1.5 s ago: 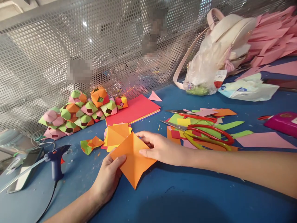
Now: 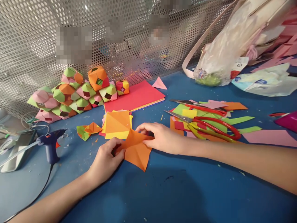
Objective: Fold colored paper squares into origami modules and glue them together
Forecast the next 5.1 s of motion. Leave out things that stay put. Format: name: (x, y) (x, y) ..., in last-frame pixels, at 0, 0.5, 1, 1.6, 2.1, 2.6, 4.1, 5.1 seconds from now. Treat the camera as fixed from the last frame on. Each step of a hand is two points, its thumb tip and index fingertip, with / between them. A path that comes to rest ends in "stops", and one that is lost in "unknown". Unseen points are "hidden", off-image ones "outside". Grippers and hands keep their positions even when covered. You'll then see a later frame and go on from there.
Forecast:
orange paper square: (136, 149) (139, 157) (140, 158) (135, 150) (136, 153) (135, 162) (139, 160) (133, 153)
left hand: (123, 151)/(125, 149) (122, 152)/(132, 147) (125, 158)/(132, 156) (125, 149)/(126, 144) (121, 150)/(122, 147) (119, 154)/(128, 149) (134, 153)/(135, 149) (131, 148)/(131, 137)
right hand: (147, 141)/(136, 134) (144, 144)/(133, 143) (152, 148)/(153, 160) (141, 141)/(134, 122) (144, 143)/(134, 128) (148, 149)/(130, 145) (139, 146)/(133, 138) (140, 140)/(134, 128)

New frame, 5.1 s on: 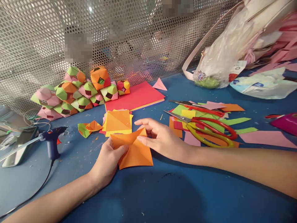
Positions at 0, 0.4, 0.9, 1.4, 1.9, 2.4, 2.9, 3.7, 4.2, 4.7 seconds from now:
orange paper square: (133, 149) (135, 151) (139, 156) (142, 163) (136, 159) (139, 161) (138, 161) (137, 157) (138, 162) (138, 162)
left hand: (131, 144)/(131, 134) (131, 145)/(129, 137) (131, 147)/(133, 145) (136, 151)/(139, 156) (133, 147)/(133, 152) (136, 148)/(136, 153) (131, 150)/(140, 150) (126, 149)/(139, 148) (132, 151)/(140, 149) (130, 150)/(140, 151)
right hand: (140, 137)/(134, 126) (139, 136)/(138, 132) (137, 140)/(139, 137) (135, 147)/(141, 149) (139, 146)/(141, 148) (137, 147)/(138, 145) (141, 148)/(135, 153) (143, 151)/(137, 153) (144, 150)/(137, 152) (146, 152)/(137, 156)

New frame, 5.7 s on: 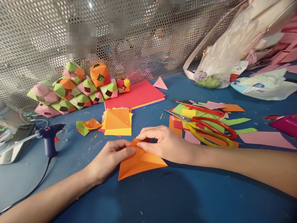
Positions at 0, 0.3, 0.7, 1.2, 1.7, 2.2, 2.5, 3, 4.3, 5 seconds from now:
orange paper square: (140, 161) (139, 162) (137, 161) (134, 163) (137, 156) (135, 153) (136, 152) (136, 152) (136, 159) (139, 161)
left hand: (137, 150)/(137, 156) (138, 151)/(139, 154) (134, 154)/(139, 151) (135, 148)/(138, 148) (135, 147)/(138, 144) (130, 143)/(138, 138) (132, 143)/(137, 137) (131, 144)/(138, 136) (133, 149)/(138, 148) (132, 150)/(137, 147)
right hand: (138, 144)/(137, 147) (138, 146)/(136, 146) (143, 151)/(138, 156) (143, 154)/(138, 157) (138, 144)/(138, 144) (140, 142)/(131, 139) (140, 138)/(131, 136) (138, 139)/(133, 140) (137, 148)/(137, 153) (137, 148)/(135, 150)

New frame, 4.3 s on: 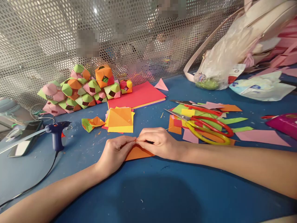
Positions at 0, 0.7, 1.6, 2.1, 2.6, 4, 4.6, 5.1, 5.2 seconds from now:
orange paper square: (137, 152) (140, 153) (137, 155) (136, 151) (133, 146) (137, 158) (138, 160) stops
left hand: (134, 143)/(139, 142) (133, 143)/(138, 142) (131, 145)/(134, 148) (132, 142)/(133, 145) (132, 137)/(128, 139) (134, 142)/(140, 149) (136, 143)/(139, 152) stops
right hand: (138, 142)/(138, 146) (139, 142)/(136, 144) (137, 143)/(135, 145) (138, 136)/(137, 141) (135, 128)/(135, 136) (139, 140)/(139, 144) (141, 141)/(140, 146) stops

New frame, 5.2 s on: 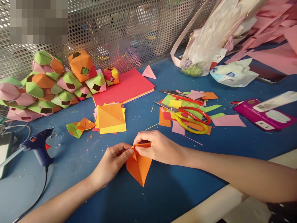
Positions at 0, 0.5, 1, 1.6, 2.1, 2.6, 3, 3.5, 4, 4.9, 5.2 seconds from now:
orange paper square: (139, 164) (138, 165) (137, 167) (138, 165) (137, 164) (135, 165) (136, 169) (132, 157) (136, 155) (135, 157) (134, 155)
left hand: (133, 149)/(135, 156) (132, 148)/(133, 157) (131, 148)/(130, 160) (135, 151)/(136, 155) (135, 151)/(141, 153) (135, 153)/(138, 159) (129, 156)/(133, 163) (127, 148)/(129, 149) (132, 148)/(126, 151) (132, 146)/(131, 150) (132, 145)/(127, 150)
right hand: (138, 148)/(138, 151) (138, 147)/(138, 153) (136, 146)/(135, 152) (138, 145)/(140, 151) (137, 143)/(140, 151) (136, 147)/(137, 152) (134, 151)/(137, 157) (134, 146)/(133, 142) (137, 140)/(137, 142) (139, 143)/(135, 148) (140, 138)/(137, 141)

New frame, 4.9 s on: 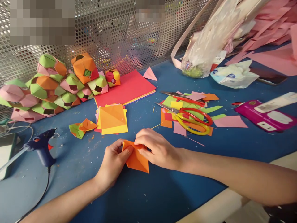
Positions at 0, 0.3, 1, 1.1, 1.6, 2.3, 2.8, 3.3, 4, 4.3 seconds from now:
orange paper square: (137, 157) (136, 155) (135, 155) (136, 153) (135, 154) (139, 156) (140, 156) (142, 162) (142, 155) (143, 155)
left hand: (134, 147)/(132, 151) (133, 145)/(129, 151) (131, 144)/(128, 151) (131, 144)/(129, 151) (130, 144)/(126, 153) (133, 145)/(133, 153) (134, 145)/(138, 149) (134, 150)/(137, 157) (132, 145)/(136, 154) (133, 146)/(138, 152)
right hand: (141, 144)/(137, 148) (141, 138)/(139, 141) (142, 144)/(137, 147) (142, 142)/(137, 146) (142, 132)/(143, 141) (135, 142)/(137, 146) (137, 143)/(136, 145) (134, 147)/(134, 151) (139, 141)/(132, 143) (139, 140)/(133, 142)

